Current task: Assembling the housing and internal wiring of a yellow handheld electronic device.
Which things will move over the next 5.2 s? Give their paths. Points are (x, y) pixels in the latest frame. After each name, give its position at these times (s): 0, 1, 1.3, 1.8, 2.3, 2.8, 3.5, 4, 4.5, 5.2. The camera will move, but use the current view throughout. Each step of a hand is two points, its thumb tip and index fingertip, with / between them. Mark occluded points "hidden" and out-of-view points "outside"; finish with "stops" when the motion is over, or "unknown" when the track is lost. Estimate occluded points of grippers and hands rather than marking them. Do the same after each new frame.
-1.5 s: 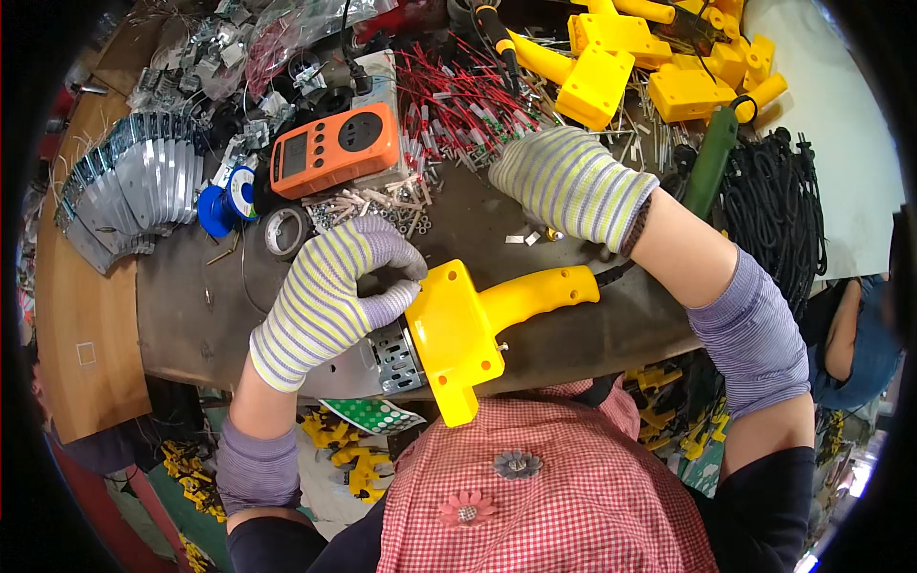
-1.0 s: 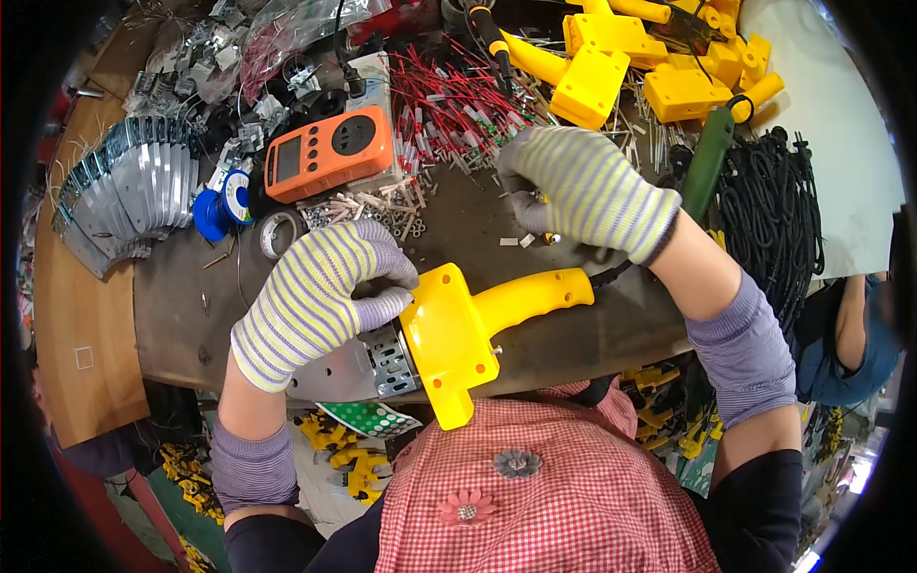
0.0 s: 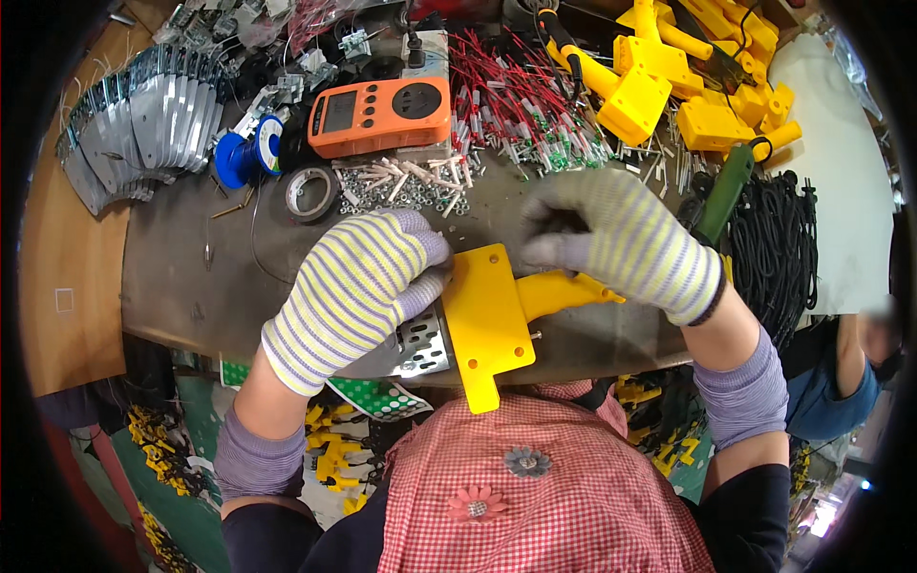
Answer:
yellow handheld device with metal plate and cord: (487, 318) (489, 316) (486, 316) (478, 316) (478, 316) (475, 316) (480, 314) (469, 317) stops
left hand: (434, 280)/(434, 264) (448, 299)/(446, 277) (445, 279)/(442, 261) (481, 173)/(472, 169) (473, 186)/(474, 181) (454, 387)/(452, 369) (466, 380)/(463, 363) (454, 376)/(449, 359) (456, 377)/(452, 360) (575, 321)/(575, 262)
right hand: (533, 256)/(533, 239) (525, 365)/(518, 331) (560, 199)/(553, 159) (558, 193)/(540, 169) (604, 266)/(583, 219) (587, 242)/(571, 211) (580, 197)/(582, 182) (609, 308)/(613, 287) (616, 325)/(603, 307) (706, 190)/(754, 165)

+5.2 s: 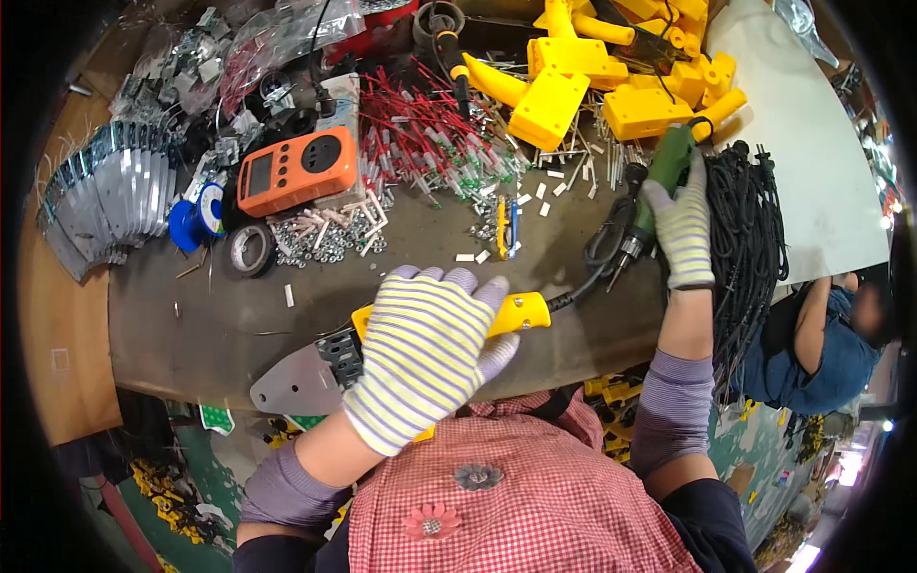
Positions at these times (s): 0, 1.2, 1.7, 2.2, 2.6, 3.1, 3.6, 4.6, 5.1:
yellow handheld device with metal plate and cord: (408, 348) (413, 339) (413, 341) (408, 336) (411, 337) (415, 334) (438, 334) (461, 334) (468, 353)
green electric screwdriver: (661, 186) (701, 363) (712, 359) (727, 349) (708, 389) (688, 401) (630, 544) outside outside
left hand: (504, 341)/(496, 283) (503, 331)/(496, 300) (513, 334)/(499, 299) (518, 335)/(500, 291) (515, 336)/(501, 288) (507, 333)/(497, 272) (410, 331)/(378, 281) (433, 342)/(407, 290) (440, 365)/(414, 304)
right hand: (646, 182)/(697, 145) (642, 418)/(624, 266) (636, 390)/(631, 247) (624, 369)/(644, 279) (641, 424)/(645, 303) (649, 407)/(644, 291) outside/(682, 492) outside/(488, 524) outside/(475, 520)

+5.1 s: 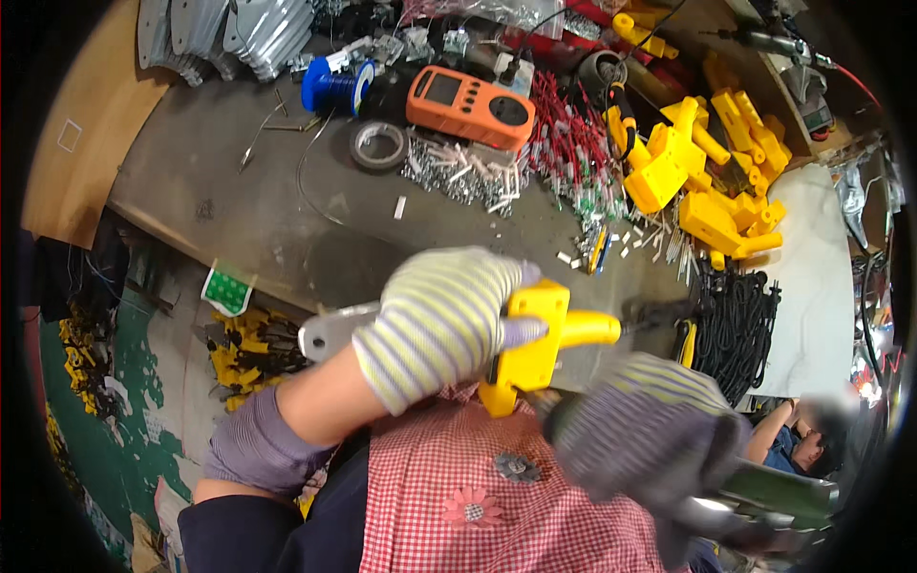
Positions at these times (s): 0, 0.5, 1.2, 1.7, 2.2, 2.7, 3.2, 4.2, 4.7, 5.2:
yellow handheld device with metal plate and cord: (530, 338) (532, 364) (536, 363) (541, 363) (533, 344) stops
green electric screwdriver: (695, 480) (703, 466) (718, 453) (702, 442) (713, 357) (669, 350) (664, 345) stops
left hand: (538, 332)/(527, 273) (539, 358)/(548, 307) (537, 367)/(544, 310) (529, 369)/(543, 313) (512, 341)/(523, 282) (505, 341)/(514, 282) (510, 347)/(514, 284) (429, 229)/(423, 219) (452, 320)/(456, 309) (457, 328)/(465, 310)
right hand: (647, 506)/(622, 448) (640, 452)/(608, 442) (710, 462)/(679, 455) (676, 479)/(661, 441) (787, 347)/(781, 322) (734, 356)/(721, 328) (732, 345)/(714, 323) (729, 341)/(712, 317) stops

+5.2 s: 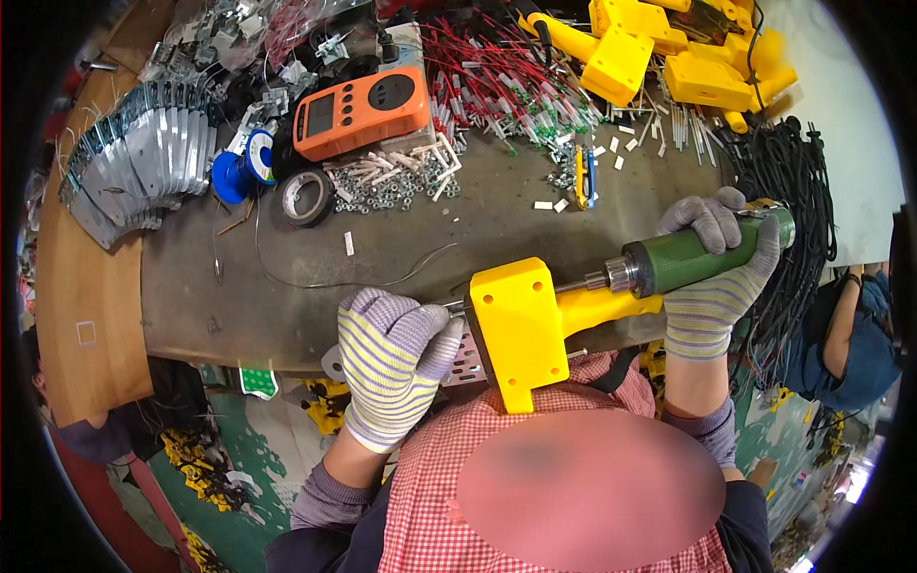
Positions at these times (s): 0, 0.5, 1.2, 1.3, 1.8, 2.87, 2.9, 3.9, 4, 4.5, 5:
green electric screwdriver: (693, 256) (693, 254) (697, 248) (697, 249) (695, 247) (683, 230) (683, 230) (687, 238) (686, 240) (689, 259) (688, 246)
left hand: (453, 331)/(444, 317) (450, 335)/(442, 311) (397, 218)/(388, 211) (402, 220)/(391, 214) (418, 309)/(407, 308) (437, 297)/(435, 282) (433, 296)/(432, 281) (412, 251)/(404, 247) (396, 247)/(394, 243) (441, 335)/(428, 328) (450, 325)/(437, 307)
right hand: (776, 219)/(743, 204) (772, 216)/(739, 196) (775, 212)/(741, 193) (773, 211)/(739, 193) (773, 209)/(738, 191) (756, 189)/(721, 177) (756, 189)/(721, 177) (761, 198)/(727, 182) (762, 199)/(727, 184) (758, 216)/(730, 204) (757, 205)/(731, 191)

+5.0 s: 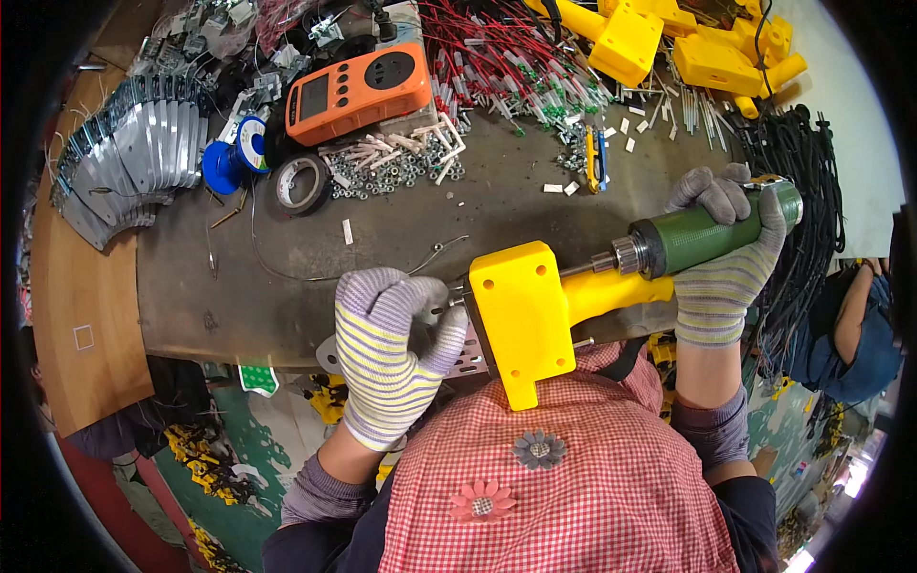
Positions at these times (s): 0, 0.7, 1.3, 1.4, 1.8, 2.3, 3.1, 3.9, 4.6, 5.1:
green electric screwdriver: (702, 233) (697, 228) (711, 235) (713, 237) (752, 281) (738, 309) (722, 311) (719, 316) (717, 311) (714, 307)
left hand: (456, 316)/(442, 298) (455, 321)/(447, 292) (446, 308)/(453, 298) (446, 304)/(453, 296) (439, 299)/(447, 291) (435, 300)/(444, 289) (413, 256)/(420, 242) (460, 371)/(455, 365) (469, 375)/(465, 360) (468, 373)/(469, 360)
right hand: (773, 194)/(746, 178) (770, 186)/(742, 173) (766, 184)/(742, 171) (765, 185)/(743, 170) (809, 233)/(780, 206) (800, 278)/(775, 258) (788, 273)/(759, 250) (789, 270)/(761, 252) (785, 267)/(758, 254) (782, 264)/(756, 253)

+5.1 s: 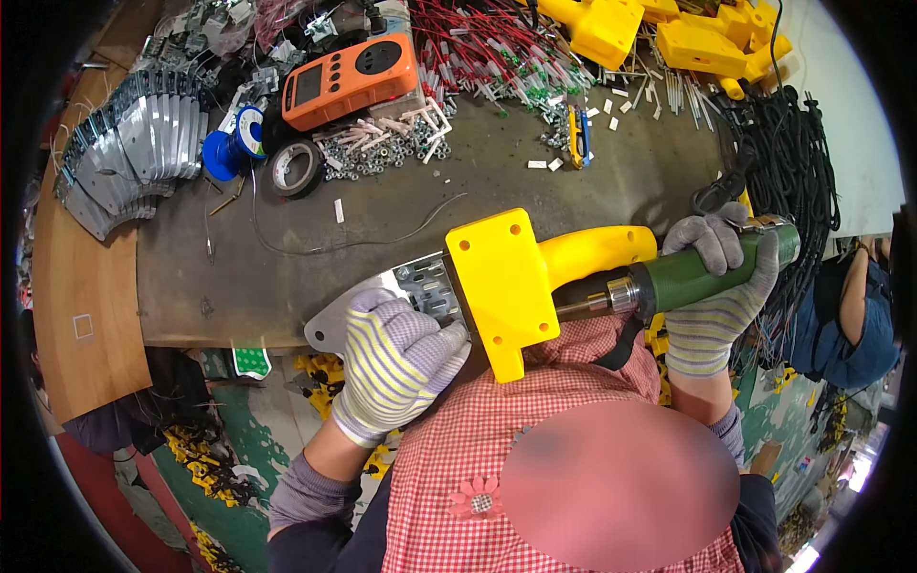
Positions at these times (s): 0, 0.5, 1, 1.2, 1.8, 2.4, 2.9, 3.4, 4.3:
yellow handheld device with metal plate and cord: (503, 285) (485, 291) (478, 270) (492, 252) (482, 246) (477, 253) (411, 214) (402, 201) (375, 202)
green electric screwdriver: (702, 271) (718, 277) (838, 175) (825, 157) (835, 164) (853, 179) stops
left hand: (459, 353)/(458, 338) (448, 359)/(443, 341) (416, 343)/(397, 241) (426, 330)/(413, 222) (413, 327)/(401, 224) (398, 328)/(401, 234) (312, 255)/(307, 240) (314, 248)/(312, 241) (231, 174)/(228, 168)
right hand: (774, 235)/(746, 224) (764, 247)/(730, 228) (815, 148)/(832, 122) (812, 154)/(826, 119) (791, 133)/(795, 113) (779, 97)/(778, 66) (397, 19)/(364, 4) (370, 35)/(364, 25) (364, 72)/(335, 54)

